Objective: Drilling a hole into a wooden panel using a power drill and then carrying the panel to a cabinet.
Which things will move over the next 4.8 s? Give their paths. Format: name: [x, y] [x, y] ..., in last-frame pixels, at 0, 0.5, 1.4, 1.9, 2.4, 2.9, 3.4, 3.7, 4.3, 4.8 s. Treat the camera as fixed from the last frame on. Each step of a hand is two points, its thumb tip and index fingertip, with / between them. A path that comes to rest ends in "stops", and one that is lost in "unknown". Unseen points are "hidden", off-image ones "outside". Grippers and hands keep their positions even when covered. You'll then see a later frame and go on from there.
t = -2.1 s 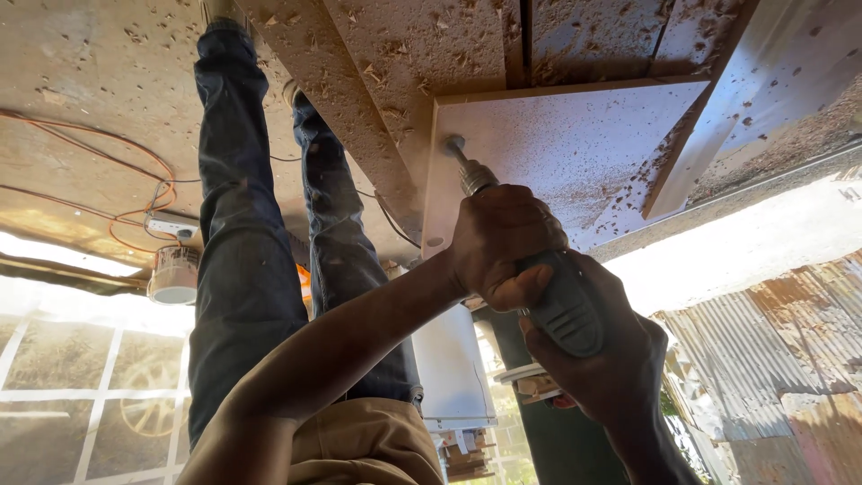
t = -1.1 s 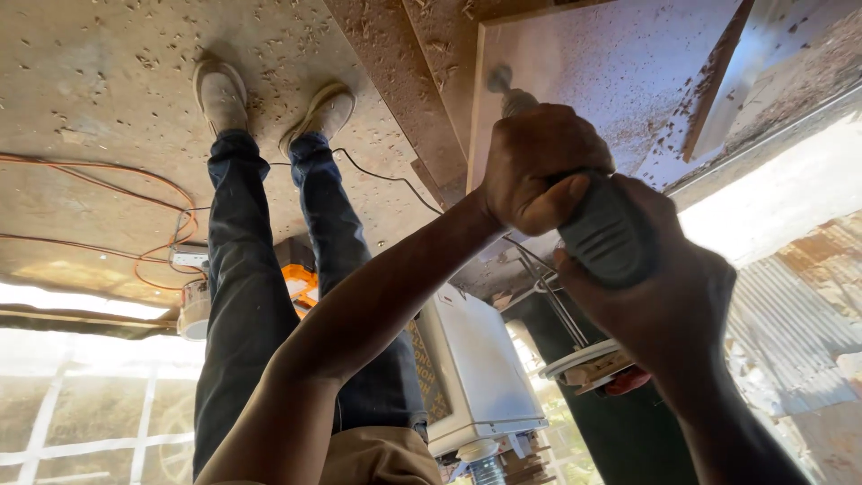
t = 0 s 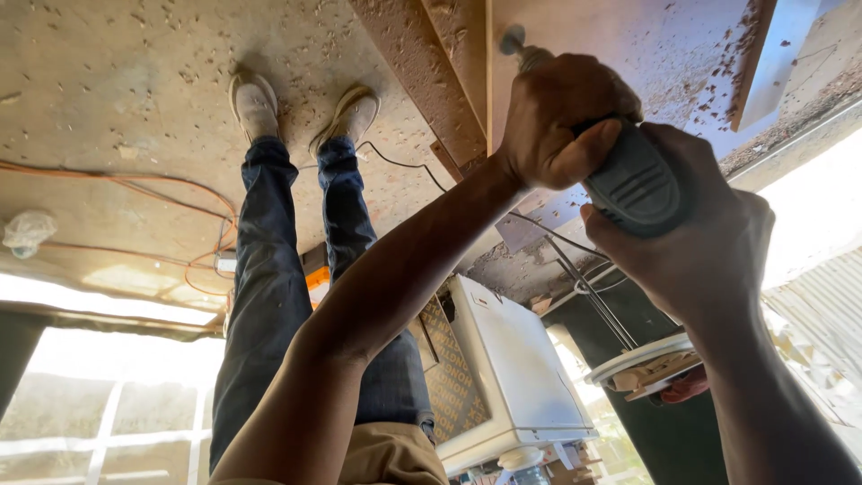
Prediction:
dark green corded power drill: [595, 135] [607, 90] [597, 135] [565, 132] [587, 94] [617, 111] [595, 136] [572, 139] [603, 92] [616, 92]
left hand: [614, 122]/[637, 120] [618, 57]/[650, 66] [624, 130]/[640, 119] [578, 126]/[607, 121] [599, 62]/[630, 73] [643, 88]/[653, 90] [617, 133]/[632, 123] [587, 128]/[613, 126] [611, 57]/[646, 66] [627, 67]/[646, 77]
right hand: [595, 207]/[645, 134] [628, 162]/[675, 82] [604, 200]/[657, 128] [574, 204]/[621, 128] [600, 166]/[650, 82] [630, 174]/[674, 96] [601, 204]/[652, 131] [582, 202]/[628, 132] [618, 164]/[661, 78] [636, 165]/[668, 83]

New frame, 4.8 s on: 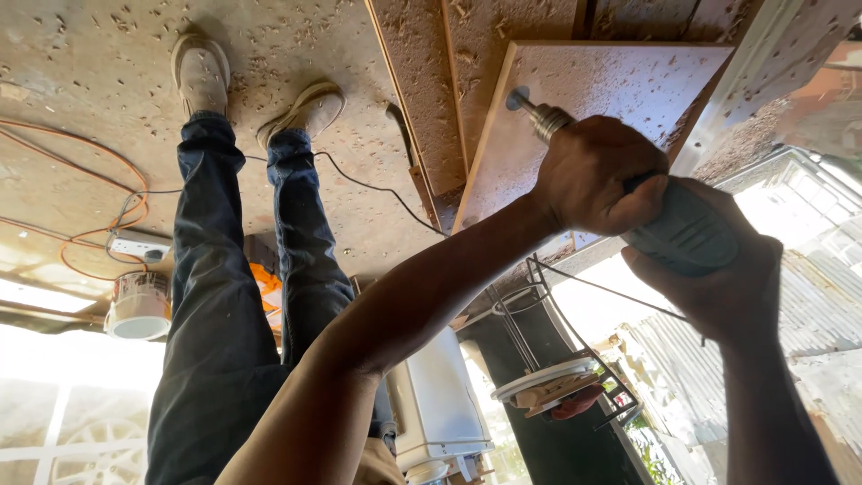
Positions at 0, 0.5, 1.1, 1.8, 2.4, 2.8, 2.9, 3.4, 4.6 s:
dark green corded power drill: [630, 189] [621, 196] [621, 189] [608, 189] [595, 209] [595, 200] [607, 197] [595, 206] [606, 207]
left hand: [657, 180]/[657, 184] [649, 186]/[655, 186] [649, 178]/[656, 181] [626, 170]/[639, 175] [619, 210]/[628, 206] [627, 192]/[632, 191] [634, 185]/[622, 191] [626, 200]/[628, 198] [635, 196]/[624, 202]
right hand: [631, 250]/[668, 189] [620, 255]/[664, 188] [623, 251]/[667, 186] [608, 251]/[658, 185] [590, 267]/[641, 209] [595, 259]/[646, 199] [604, 255]/[651, 196] [593, 262]/[641, 206] [603, 259]/[645, 210]

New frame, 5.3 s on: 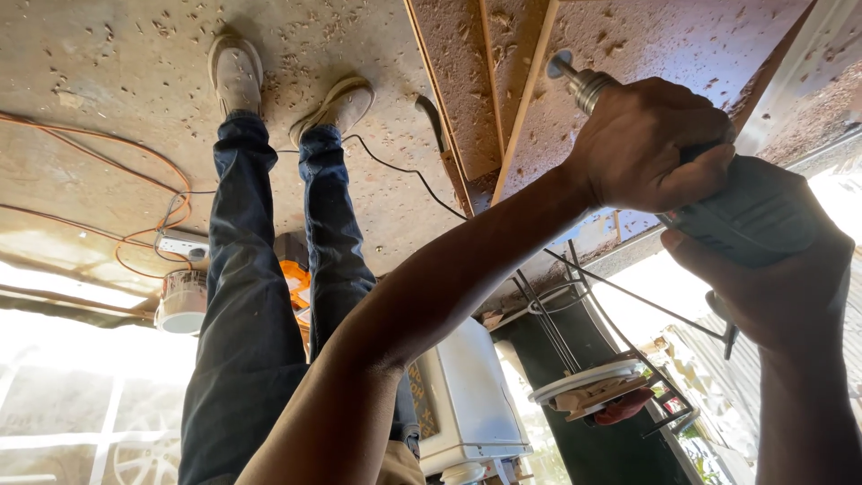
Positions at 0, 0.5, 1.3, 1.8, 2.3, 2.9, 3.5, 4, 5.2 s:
dark green corded power drill: [676, 170] [675, 170] [689, 175] [688, 202] [617, 342] [526, 353] [495, 355] [491, 346] [658, 237]
metal cabinet hinge: hidden hidden hidden hidden hidden outside [570, 72] [545, 60] hidden
left hand: [721, 151]/[694, 160] [725, 149]/[710, 160] [716, 142]/[720, 147] [723, 196]/[696, 186] [562, 227]/[579, 180] outside [533, 93]/[576, 78] [497, 75]/[557, 61] unknown
right hand: [675, 232]/[727, 174] [670, 233]/[720, 177] [667, 228]/[729, 161] [663, 260]/[719, 191] [594, 391]/[604, 370] [505, 410]/[505, 383] [467, 412]/[468, 393] [467, 398]/[469, 377] [623, 296]/[632, 273]

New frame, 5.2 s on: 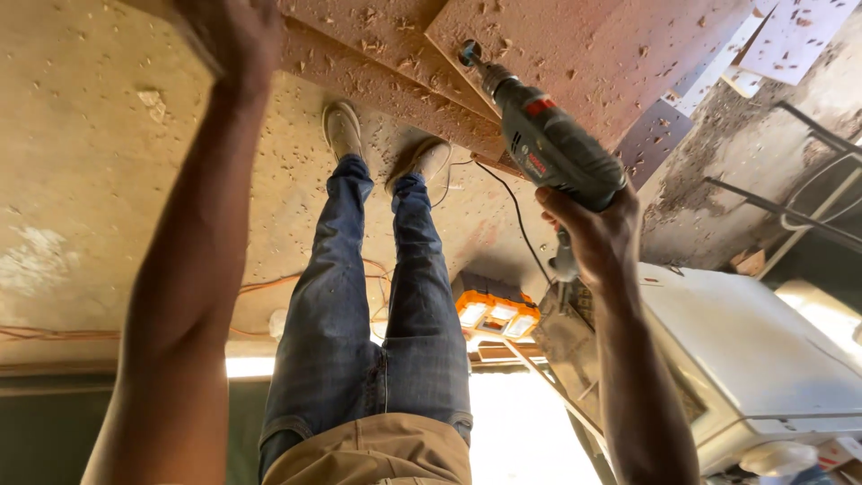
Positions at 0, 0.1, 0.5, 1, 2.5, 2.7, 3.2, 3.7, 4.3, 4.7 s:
dark green corded power drill: [545, 132] [543, 120] [506, 93] [502, 72] [497, 85] [498, 85] [514, 173] [230, 70] outside outside
right hand: [541, 195]/[558, 169] [541, 182]/[564, 136] [507, 146]/[546, 97] [519, 135]/[546, 91] [513, 145]/[530, 91] [512, 148]/[533, 86] [525, 263]/[572, 215] [352, 261]/[382, 194] [400, 269]/[412, 242] [413, 245]/[423, 227]

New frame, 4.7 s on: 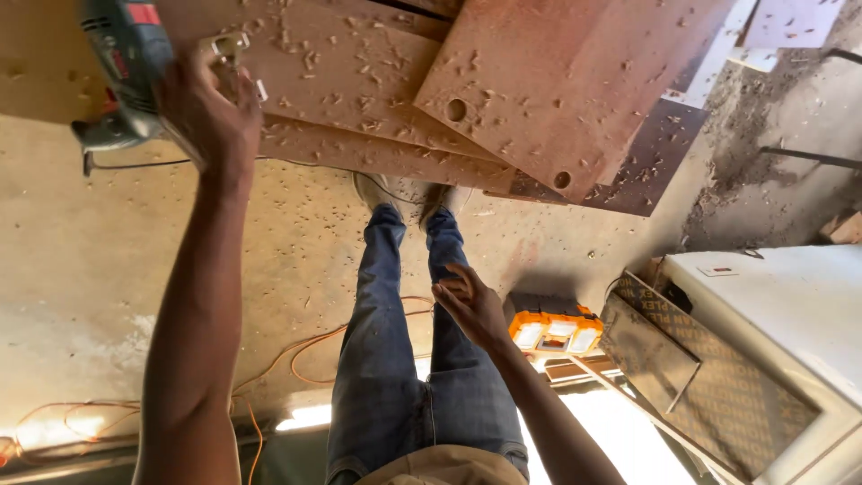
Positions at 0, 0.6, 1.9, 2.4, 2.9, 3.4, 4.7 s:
square reddish-brown wooden panel: [566, 67] [566, 67] [566, 67] [566, 67] [567, 80] [632, 45] [552, 149]
metal cabinet hinge: [236, 65] [472, 122] [340, 89] [267, 80] stops
left hand: [233, 66]/[207, 54] [461, 145]/[476, 123] [362, 121]/[359, 92] [386, 76]/[369, 55] [496, 2]/[467, 15] unknown
right hand: [436, 289]/[446, 268] [468, 283]/[476, 268] [512, 262]/[516, 255] [616, 183]/[610, 183] [660, 111]/[639, 112] [824, 113]/[834, 101] [634, 181]/[612, 196]

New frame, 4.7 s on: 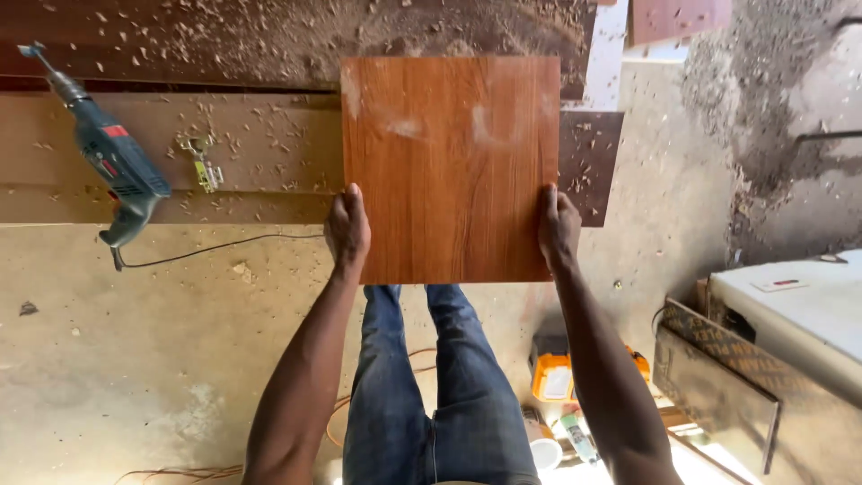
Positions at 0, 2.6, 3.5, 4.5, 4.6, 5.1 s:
right hand: [549, 183]/[541, 203] outside outside unknown

